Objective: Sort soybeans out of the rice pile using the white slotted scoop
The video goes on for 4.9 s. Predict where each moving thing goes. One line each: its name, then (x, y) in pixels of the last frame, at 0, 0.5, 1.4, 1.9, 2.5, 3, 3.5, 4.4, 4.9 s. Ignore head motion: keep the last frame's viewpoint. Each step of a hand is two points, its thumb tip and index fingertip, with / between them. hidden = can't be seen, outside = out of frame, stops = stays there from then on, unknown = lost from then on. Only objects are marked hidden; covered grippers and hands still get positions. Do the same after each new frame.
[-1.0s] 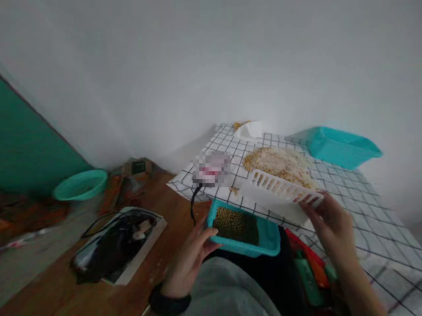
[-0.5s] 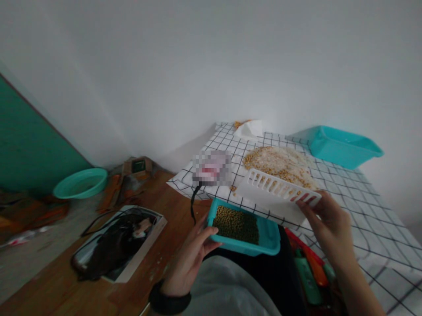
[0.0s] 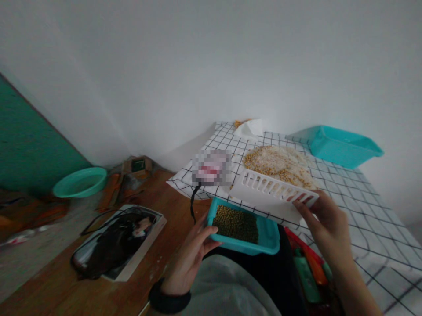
white slotted scoop: (273, 196) (278, 193) (277, 191) (276, 189) (285, 186) (282, 184) (275, 184) (324, 186) (350, 186)
teal tub of soybeans: (243, 227) (244, 228) (242, 227) (242, 227) (240, 227) (242, 227) (239, 225) (248, 232) (261, 241)
left hand: (219, 227)/(218, 218) (220, 228)/(217, 218) (218, 227)/(217, 217) (219, 227)/(216, 219) (217, 228)/(216, 219) (219, 228)/(217, 219) (218, 228)/(215, 216) (225, 231)/(222, 222) (235, 239)/(232, 223)
right hand: (294, 202)/(296, 201) (297, 200)/(300, 196) (295, 198)/(297, 193) (294, 195)/(296, 188) (300, 192)/(305, 191) (297, 193)/(300, 186) (292, 192)/(295, 191) unknown

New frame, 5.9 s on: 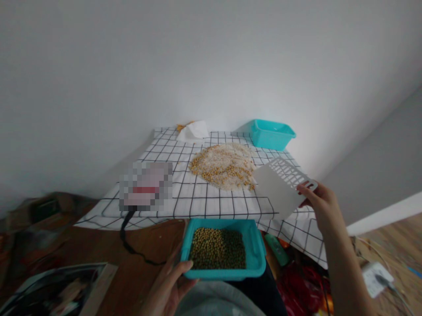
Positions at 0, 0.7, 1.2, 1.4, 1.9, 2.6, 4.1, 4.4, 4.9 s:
white slotted scoop: (283, 185) (264, 177) (254, 171) (251, 169) (246, 167) (237, 159) (237, 177) (236, 181) (238, 181)
pile of rice and soybeans: (224, 165) (224, 165) (220, 165) (219, 165) (218, 165) (214, 166) (219, 157) stops
right hand: (297, 185)/(299, 188) (268, 180)/(268, 184) (257, 176)/(258, 180) (253, 175)/(253, 179) (247, 171)/(251, 175) (244, 166)/(247, 168) (259, 179)/(261, 181) (260, 183)/(261, 186) (261, 185)/(262, 187)

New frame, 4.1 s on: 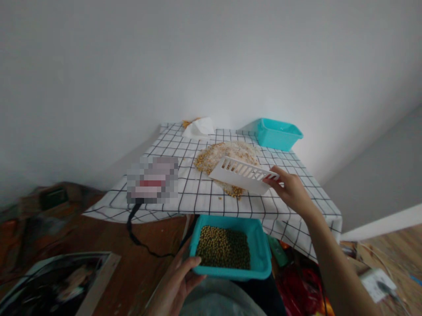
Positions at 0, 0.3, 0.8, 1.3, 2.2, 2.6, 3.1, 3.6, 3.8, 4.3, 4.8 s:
white slotted scoop: (243, 176) (241, 179) (243, 180) (242, 182) (241, 188) (242, 190) (240, 192) (257, 190) (263, 175) (247, 191) (235, 176)
right hand: (265, 179)/(266, 180) (266, 183)/(266, 185) (267, 184)/(267, 186) (266, 185)/(266, 187) (265, 192)/(267, 195) (264, 193)/(266, 196) (261, 198)/(264, 202) (281, 198)/(282, 203) (283, 186)/(285, 190) (269, 196)/(269, 199) (256, 180)/(253, 183)

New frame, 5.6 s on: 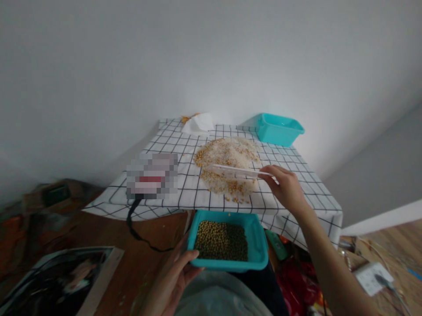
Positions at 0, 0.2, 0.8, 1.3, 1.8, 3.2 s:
white slotted scoop: (240, 174) (248, 169) (254, 192) (254, 194) (257, 200) (238, 159)
right hand: (260, 175)/(259, 178) (272, 177)/(271, 180) (283, 195)/(282, 199) (280, 198)/(279, 202) (280, 204)/(279, 207) (258, 165)/(257, 169)

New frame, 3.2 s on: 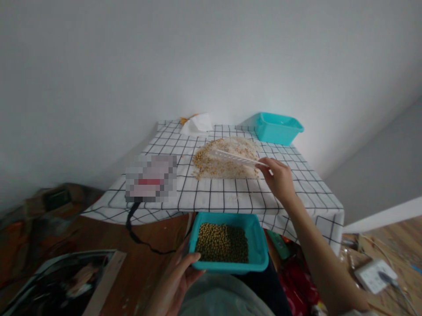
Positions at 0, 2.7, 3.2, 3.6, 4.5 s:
white slotted scoop: (237, 159) (263, 201) (261, 205) (252, 199) (235, 188)
teal tub of soybeans: (228, 242) (220, 239) (215, 238) (211, 237) hidden
right hand: (257, 165)/(256, 169) (283, 202)/(285, 206) (283, 204)/(283, 207) (273, 198)/(276, 204) (255, 188)/(260, 192)

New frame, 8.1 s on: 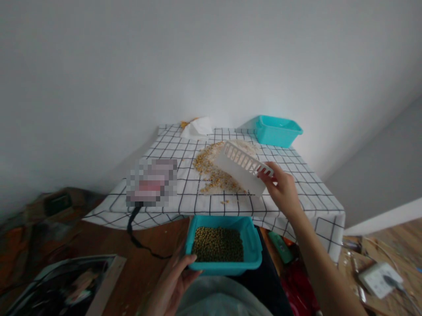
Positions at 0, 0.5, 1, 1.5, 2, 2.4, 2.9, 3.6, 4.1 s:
white slotted scoop: (242, 167) (233, 178) (233, 181) (233, 184) (241, 184) (245, 186) (249, 196) (241, 193) (253, 195)
pile of rice and soybeans: (218, 167) (225, 159) (226, 161) (227, 162) (225, 164) stops
left hand: (194, 258)/(190, 253) (193, 257)/(189, 253) (197, 256)/(189, 254) (196, 254)/(189, 253) (195, 253)/(187, 251) (195, 253)/(188, 251) (197, 253)/(189, 246) (189, 254)/(183, 252) (188, 253)/(187, 243)
right hand: (261, 173)/(260, 174) (254, 181)/(251, 182) (254, 183)/(252, 185) (255, 184)/(252, 186) (265, 185)/(261, 188) (269, 188)/(266, 189) (271, 195)/(268, 197) (263, 193)/(259, 195) (274, 199)/(268, 200)

